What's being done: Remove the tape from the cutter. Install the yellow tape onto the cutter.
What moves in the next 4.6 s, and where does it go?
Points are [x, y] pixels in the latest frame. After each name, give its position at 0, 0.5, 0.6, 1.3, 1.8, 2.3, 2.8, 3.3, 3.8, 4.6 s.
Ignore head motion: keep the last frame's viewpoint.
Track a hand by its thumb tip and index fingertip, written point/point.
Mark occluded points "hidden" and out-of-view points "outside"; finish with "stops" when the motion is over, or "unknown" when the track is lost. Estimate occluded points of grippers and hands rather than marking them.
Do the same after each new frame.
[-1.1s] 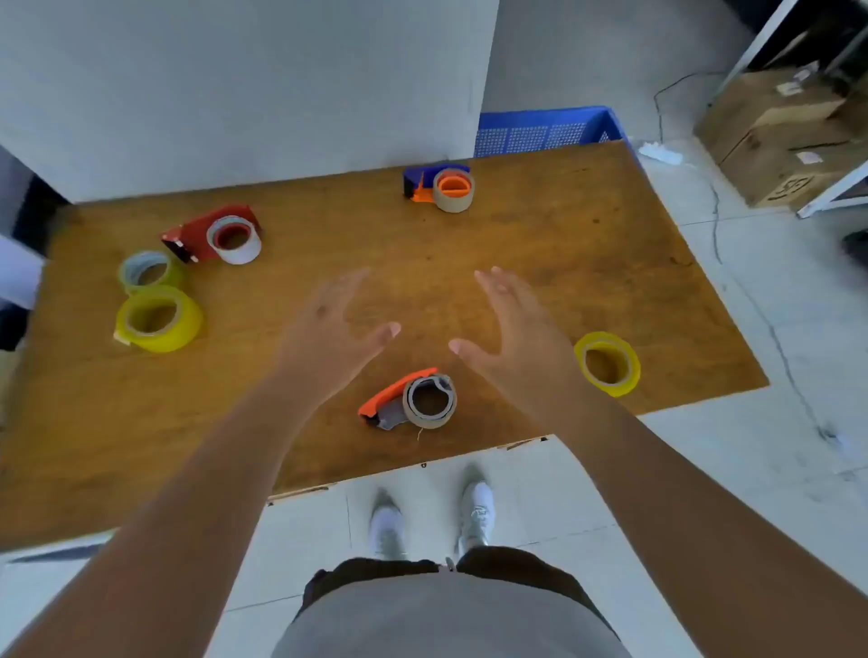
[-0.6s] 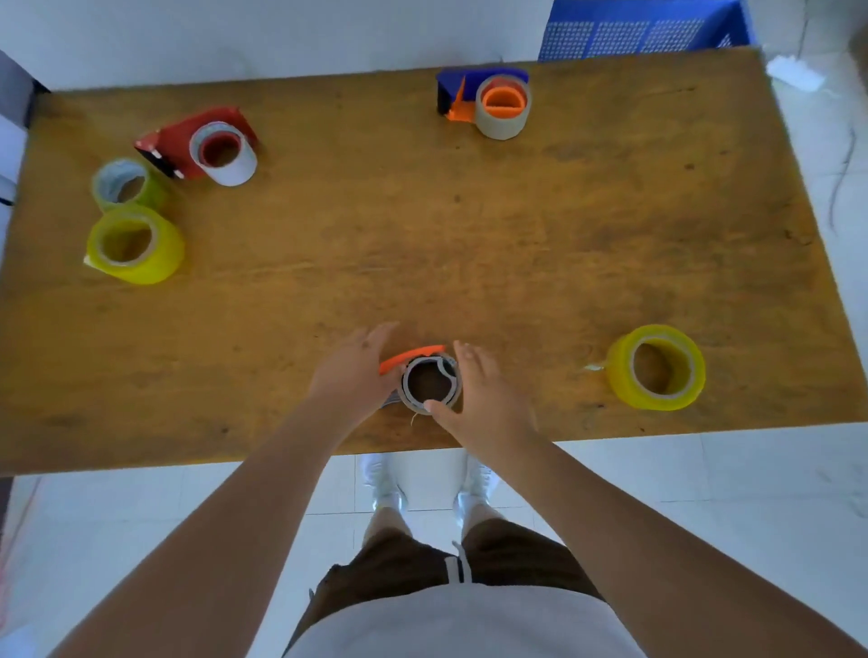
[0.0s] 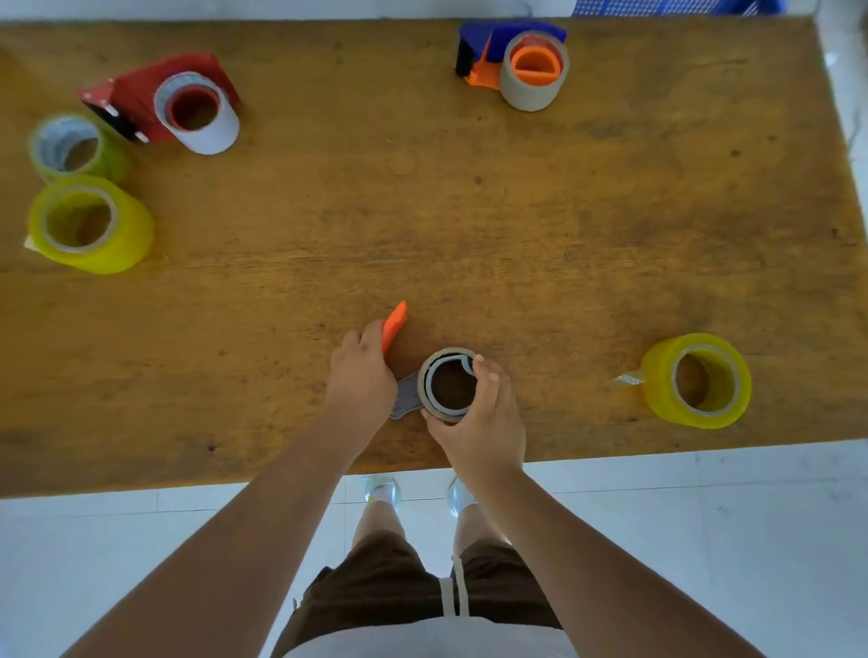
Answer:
orange and grey tape cutter: [407, 389] [403, 393] [403, 391] [404, 382] [403, 388] [397, 391] [385, 387] [382, 390] [386, 387] [386, 384]
thin beige tape roll: [452, 384] [446, 385] [446, 384] [523, 326] [529, 330] stops
yellow tape roll: [696, 381] [696, 381] [696, 381] [696, 381] [679, 373] [534, 386] [442, 390] [438, 396] stops
left hand: [378, 360]/[374, 313] [387, 387]/[369, 318] [388, 386]/[369, 316] [394, 370]/[372, 299] [387, 409]/[365, 321] [374, 396]/[378, 328] [372, 385]/[373, 335] [353, 383]/[353, 348] [380, 414]/[379, 410] [355, 391]/[361, 392]
right hand: [423, 415]/[477, 359] [424, 413]/[463, 359] [425, 417]/[462, 361] [497, 348]/[545, 281] [653, 424]/[688, 319] [518, 446]/[548, 311] [425, 445]/[439, 329] [421, 446]/[433, 343] [419, 443]/[432, 343] [416, 440]/[434, 340]

